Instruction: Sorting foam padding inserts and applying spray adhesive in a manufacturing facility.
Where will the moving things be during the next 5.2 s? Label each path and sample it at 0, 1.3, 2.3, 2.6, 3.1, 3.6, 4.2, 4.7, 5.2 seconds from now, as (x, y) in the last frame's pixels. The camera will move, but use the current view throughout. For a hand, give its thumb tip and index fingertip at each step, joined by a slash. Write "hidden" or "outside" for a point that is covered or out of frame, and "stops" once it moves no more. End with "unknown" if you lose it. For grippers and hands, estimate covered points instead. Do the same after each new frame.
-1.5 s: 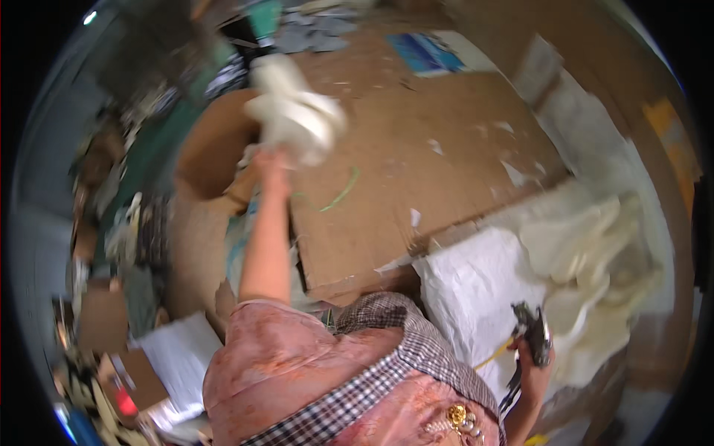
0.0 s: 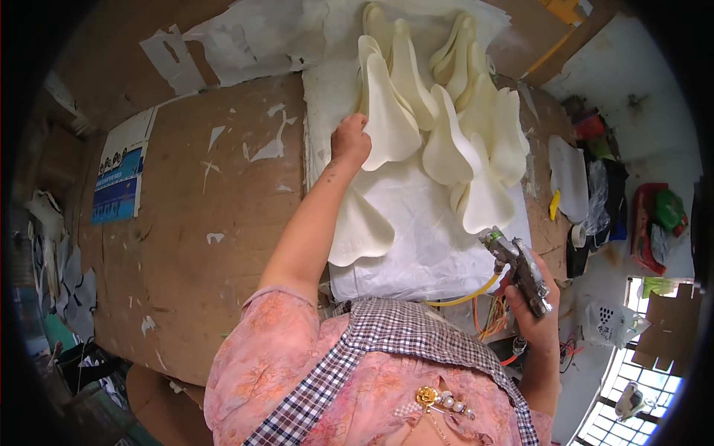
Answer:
metal adhesive spray gun: (519, 268) (510, 216) (512, 206) (515, 217) (512, 211) (522, 220) (526, 233) (559, 259) (560, 245)
cream foam saddle pad: (386, 117) (318, 73) (371, 86) (342, 82) (275, 118) stops
cream foam saddle pad: (413, 80) (413, 80) (413, 80) (413, 80) (413, 80) (424, 78) (331, 126) (312, 143) (312, 143)
cream foam saddle pad: (448, 145) (448, 145) (448, 145) (448, 145) (448, 145) (448, 145) (448, 145) (470, 134) (424, 114)
left hand: (361, 135)/(360, 123) (309, 95)/(309, 92) (357, 104)/(358, 99) (318, 106)/(313, 104) (300, 125)/(296, 115) (391, 104)/(389, 99) (263, 131)/(259, 124) (439, 149)/(437, 138) (388, 133)/(384, 126)
right hand: (507, 291)/(521, 251) (498, 239)/(510, 197) (503, 222)/(513, 185) (502, 237)/(516, 197) (500, 232)/(511, 196) (514, 240)/(525, 205) (517, 252)/(530, 220) (553, 277)/(560, 246) (552, 262)/(560, 226)

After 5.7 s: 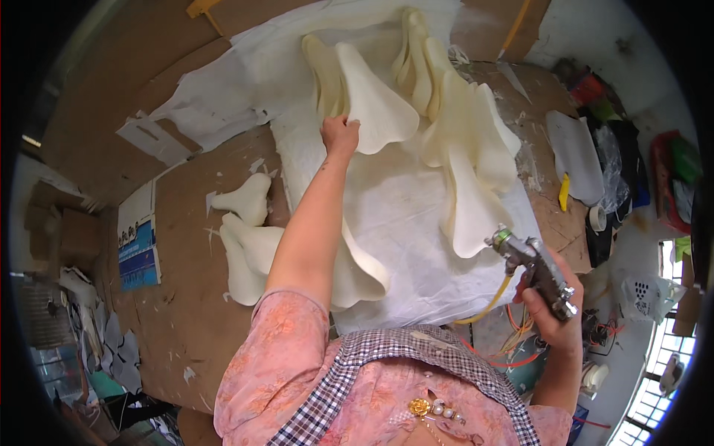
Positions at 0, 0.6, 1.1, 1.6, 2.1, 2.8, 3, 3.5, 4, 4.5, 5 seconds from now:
metal adhesive spray gun: (535, 271) (518, 237) (531, 245) (534, 182) (504, 203) (494, 196) (488, 176) (472, 183) (471, 204) (556, 318) (592, 328)
cream foam saddle pad: (375, 106) (303, 125) (369, 112) (269, 269) (248, 228) (248, 228) hidden hidden hidden hidden hidden
nested foam saddle pads: (326, 76) (326, 76) (326, 76) (326, 76) (353, 68) (346, 81) (291, 68) (333, 81) (250, 167) (176, 287) (202, 327)
left hand: (362, 126)/(355, 123) (287, 146)/(286, 139) (341, 128)/(334, 122) (223, 249)/(204, 239) (328, 105)/(317, 102) (330, 107)/(320, 106) (268, 108)/(264, 106) (324, 103)/(320, 99) (233, 199)/(235, 196) (186, 303)/(183, 304) (220, 291)/(199, 290)
right hand: (526, 294)/(538, 248) (509, 259)/(514, 216) (521, 270)/(527, 223) (521, 209)/(530, 166) (500, 220)/(500, 190) (490, 216)/(492, 182) (481, 193)/(482, 161) (467, 203)/(469, 172) (465, 223)/(465, 189) (547, 337)/(558, 304) (584, 342)/(593, 306)

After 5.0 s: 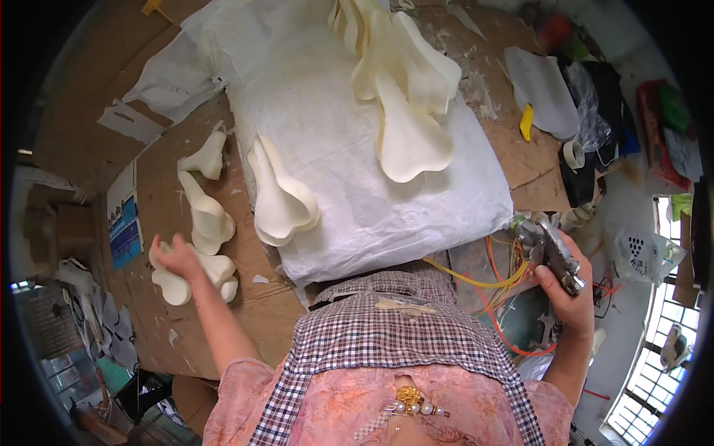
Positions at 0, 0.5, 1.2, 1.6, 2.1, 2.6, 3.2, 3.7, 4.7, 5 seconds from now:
metal adhesive spray gun: (551, 253) (603, 174) (590, 153) (598, 154) (603, 177) (590, 163) (538, 159) (526, 159) (586, 142) (577, 105)
cream foam saddle pad: (427, 65) (424, 66) (375, 111) (324, 131) (376, 84) (398, 118) (419, 119) (173, 265) hidden hidden
stack of foam saddle pads: (409, 132) (409, 132) (409, 132) (409, 132) (409, 132) (409, 132) (424, 160) (261, 241) hidden hidden
cream foam saddle pad: hidden hidden hidden hidden hidden hidden hidden (389, 109) (389, 54) (368, 58)
left hand: (174, 234)/(158, 235) (441, 97)/(424, 85) (350, 131)/(345, 125) (329, 166)/(323, 157) (362, 109)/(359, 107) (381, 129)/(370, 128) (409, 145)/(380, 132) (232, 296)/(228, 270) (365, 70)/(349, 62) (338, 86)/(333, 80)
right hand: (540, 270)/(549, 225) (599, 191)/(594, 159) (594, 168)/(580, 141) (606, 171)/(589, 136) (603, 199)/(594, 160) (595, 188)/(581, 147) (536, 179)/(527, 146) (531, 187)/(514, 155) (586, 159)/(577, 124) (577, 119)/(569, 93)

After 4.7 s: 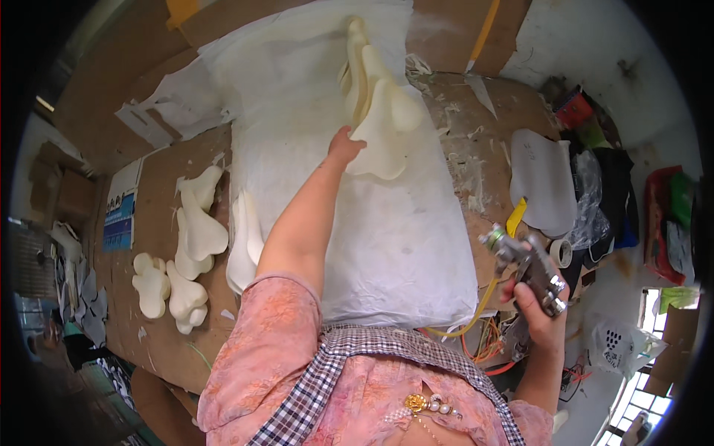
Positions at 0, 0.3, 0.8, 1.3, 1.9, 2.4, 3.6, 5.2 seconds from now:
metal adhesive spray gun: (529, 268) (536, 230) (541, 227) (513, 200) (514, 185) (505, 186) (487, 165) (267, 436)
cream foam saddle pad: (379, 136) (358, 138) (405, 111) (387, 198) (388, 191) (388, 191) (388, 191) (116, 433)
cream foam saddle pad: hidden hidden (375, 79) (375, 79) (334, 89) (379, 69) (344, 56) hidden
left hand: (361, 143)/(349, 131) (332, 155)/(330, 146) (377, 123)/(371, 115) (359, 188)/(342, 172) (320, 117)/(315, 109) (355, 91)/(347, 76) (336, 83)/(333, 77) (116, 444)/(115, 436)
right hand: (520, 287)/(528, 246) (527, 243)/(535, 209) (532, 231)/(536, 205) (507, 207)/(508, 180) (507, 189)/(513, 163) (493, 186)/(497, 162) (478, 168)/(483, 147) (137, 393)/(128, 371)

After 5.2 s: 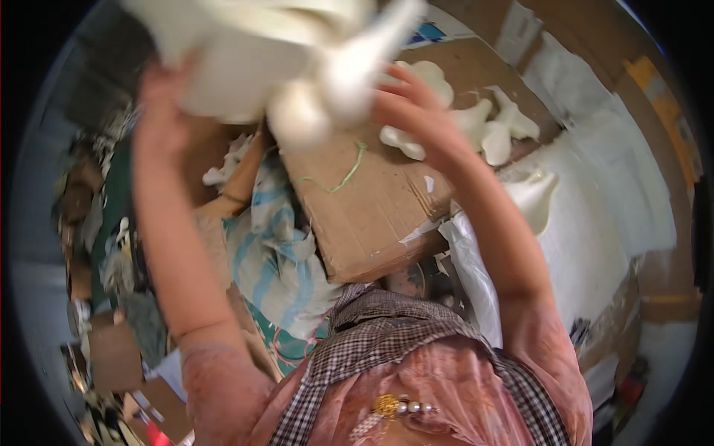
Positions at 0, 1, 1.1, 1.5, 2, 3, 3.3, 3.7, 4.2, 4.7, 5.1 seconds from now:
striped woven sack of foam pads: (273, 256) (273, 256) (273, 256) (273, 256) (273, 256) (273, 256) (273, 256) (273, 256) (274, 240) (277, 253) (247, 275)
cream foam saddle pad: (515, 118) (515, 118) (515, 118) (515, 118) (515, 118) (484, 131) (378, 89) hidden hidden hidden hidden
nested foam saddle pads: (427, 84) (427, 84) (427, 84) (427, 84) (349, 44) hidden hidden hidden hidden hidden hidden
small stack of foam saddle pads: (533, 198) (460, 113) (455, 114) (435, 126) (363, 96) hidden hidden hidden hidden hidden hidden
left hand: (195, 73)/(200, 72) (478, 142)/(479, 136) (469, 136)/(471, 133) (387, 96)/(402, 111) (303, 96)/(318, 105) (459, 139)/(451, 144) (334, 113)/(342, 118) (209, 239)/(213, 240) (257, 264)/(262, 262) (206, 316)/(208, 311) (166, 358)/(169, 358)
right hand: (388, 108)/(389, 85) (498, 129)/(506, 119) (492, 120)/(502, 108) (469, 126)/(477, 125) (386, 98)/(388, 93) (510, 134)/(509, 143) (417, 97)/(415, 100) (279, 83)/(287, 82) (243, 153)/(237, 152) (307, 214)/(304, 212) (234, 268)/(228, 271)

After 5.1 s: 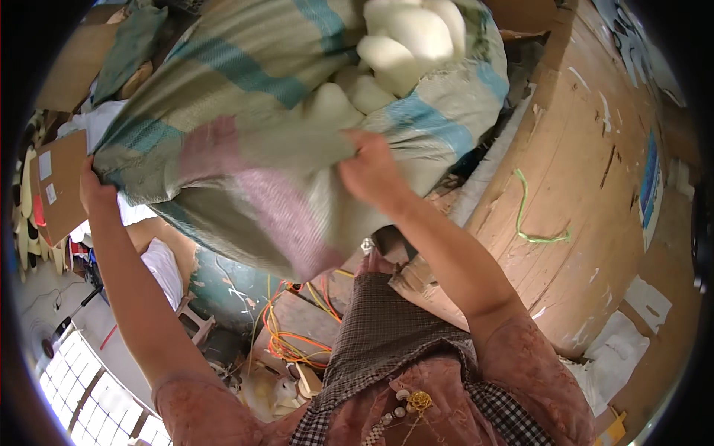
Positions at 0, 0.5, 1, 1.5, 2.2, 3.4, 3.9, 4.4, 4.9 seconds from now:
striped woven sack of foam pads: (312, 128) (236, 174) (435, 229) (407, 206) (364, 182) (393, 162) (393, 162) (393, 162) hidden
bundle of white foam saddle pads: (411, 39) (411, 39) (411, 39) (411, 39) (411, 39) (476, 93) (487, 135) (585, 358) (558, 419)
left hand: (92, 154)/(99, 148) (140, 246)/(137, 230) (302, 380)/(302, 350) (249, 356)/(257, 317) (197, 318)/(198, 305) (419, 136)/(414, 132) (444, 202)/(431, 180) (560, 342)/(566, 315) (579, 412)/(575, 414)
right hand: (339, 155)/(320, 143) (395, 376)/(362, 367) (564, 292)/(562, 276) (510, 303)/(504, 284) (437, 264)/(426, 253) (491, 95)/(498, 77) (474, 224)/(508, 188) (527, 393)/(559, 378) (567, 409)/(576, 397)

